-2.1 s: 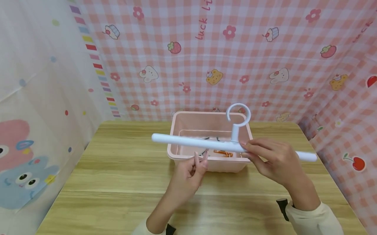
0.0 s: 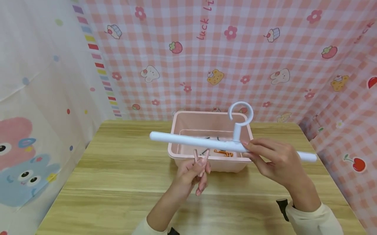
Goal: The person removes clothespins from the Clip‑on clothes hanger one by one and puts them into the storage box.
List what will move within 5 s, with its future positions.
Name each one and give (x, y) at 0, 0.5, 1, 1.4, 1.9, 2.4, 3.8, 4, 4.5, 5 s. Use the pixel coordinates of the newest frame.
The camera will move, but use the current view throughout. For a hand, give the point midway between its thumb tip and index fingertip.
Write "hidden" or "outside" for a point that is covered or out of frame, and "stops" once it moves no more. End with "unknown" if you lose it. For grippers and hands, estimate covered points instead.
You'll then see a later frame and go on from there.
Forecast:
left hand: (205, 166) (202, 166) (204, 166) (205, 166) (200, 163) (200, 162) (199, 159) (203, 165) (203, 166) (198, 154)

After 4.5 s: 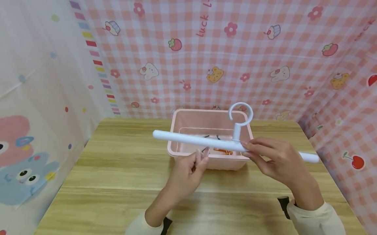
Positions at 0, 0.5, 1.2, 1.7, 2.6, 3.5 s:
white plastic clothes hanger: (236, 145) (236, 144) (250, 137) (250, 139) (238, 160) (217, 204)
pink clothespin: (202, 157) (204, 153) (193, 139) (200, 142) (214, 147) (214, 147)
left hand: (203, 164) (198, 152) (192, 143) (199, 136) (156, 131) (154, 132)
right hand: (242, 150) (241, 149) (254, 143) (254, 145) (242, 165) (222, 202)

